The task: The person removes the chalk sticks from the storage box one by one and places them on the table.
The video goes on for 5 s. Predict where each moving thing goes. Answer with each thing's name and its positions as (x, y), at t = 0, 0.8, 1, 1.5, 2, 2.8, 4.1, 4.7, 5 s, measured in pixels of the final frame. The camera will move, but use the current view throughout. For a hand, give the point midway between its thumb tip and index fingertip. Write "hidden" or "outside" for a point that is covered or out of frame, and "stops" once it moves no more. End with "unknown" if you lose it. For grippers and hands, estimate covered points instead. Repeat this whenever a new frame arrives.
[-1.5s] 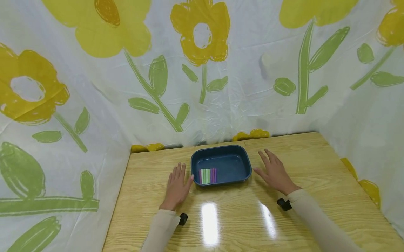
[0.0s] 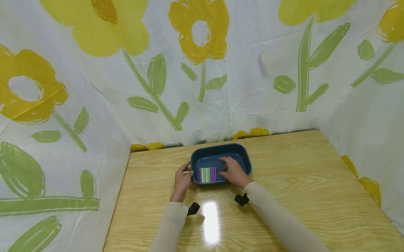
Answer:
purple chalk stick: (215, 174) (215, 174) (215, 174) (214, 173) (221, 165) (264, 159) hidden (278, 170) (278, 170)
right hand: (218, 167) (214, 171) (214, 173) (213, 169) (219, 159) (264, 152) (267, 157) (232, 158) (220, 161)

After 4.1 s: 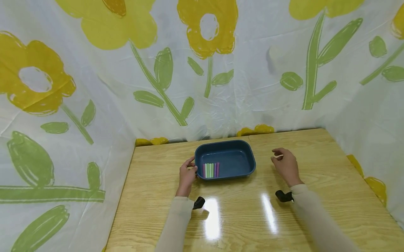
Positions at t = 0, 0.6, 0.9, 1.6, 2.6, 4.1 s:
purple chalk stick: (218, 170) (218, 170) (218, 170) (218, 170) (217, 170) (248, 156)
right hand: (272, 155) (237, 154) (225, 158) (214, 161) (216, 167) (247, 149)

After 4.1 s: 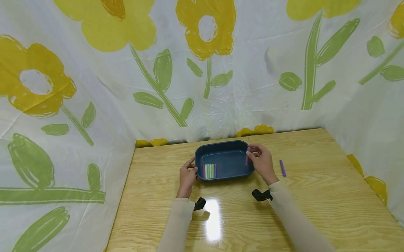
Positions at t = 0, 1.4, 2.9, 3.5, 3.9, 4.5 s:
purple chalk stick: (247, 156) (287, 167) stops
right hand: (247, 149) (288, 158) (220, 159) (213, 162) (214, 166) (213, 169)

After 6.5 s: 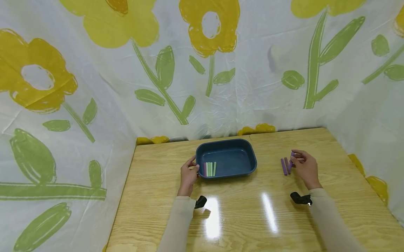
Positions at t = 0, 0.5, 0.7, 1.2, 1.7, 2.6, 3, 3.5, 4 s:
right hand: (292, 154) (295, 158) (294, 158) (292, 155) (266, 150) (227, 155) (220, 157) (211, 157) (213, 160)

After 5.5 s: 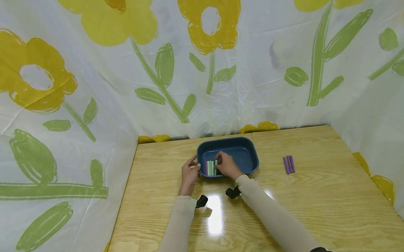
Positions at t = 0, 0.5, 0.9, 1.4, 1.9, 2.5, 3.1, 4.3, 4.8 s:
green chalk stick: (215, 167) (217, 162) (228, 158) (255, 157) (281, 161) (299, 166) (299, 165) (295, 164) (295, 164)
right hand: (214, 164) (214, 157) (227, 152) (256, 151) (282, 155) (301, 159) (300, 157) (241, 151) (220, 155)

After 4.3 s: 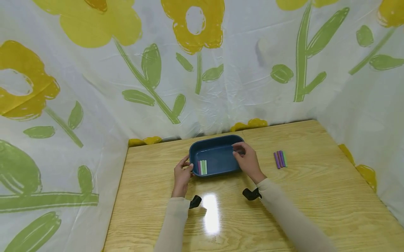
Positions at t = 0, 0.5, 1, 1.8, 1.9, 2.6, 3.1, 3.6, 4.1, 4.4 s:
white chalk stick: (206, 167) (206, 167) (206, 167) (206, 167) (206, 167) (205, 167) (206, 166) (208, 158) (236, 152) (253, 152)
right hand: (232, 149) (212, 154) (203, 155) (202, 159) (203, 160) (204, 164) (203, 162) (207, 153) (236, 146) (254, 145)

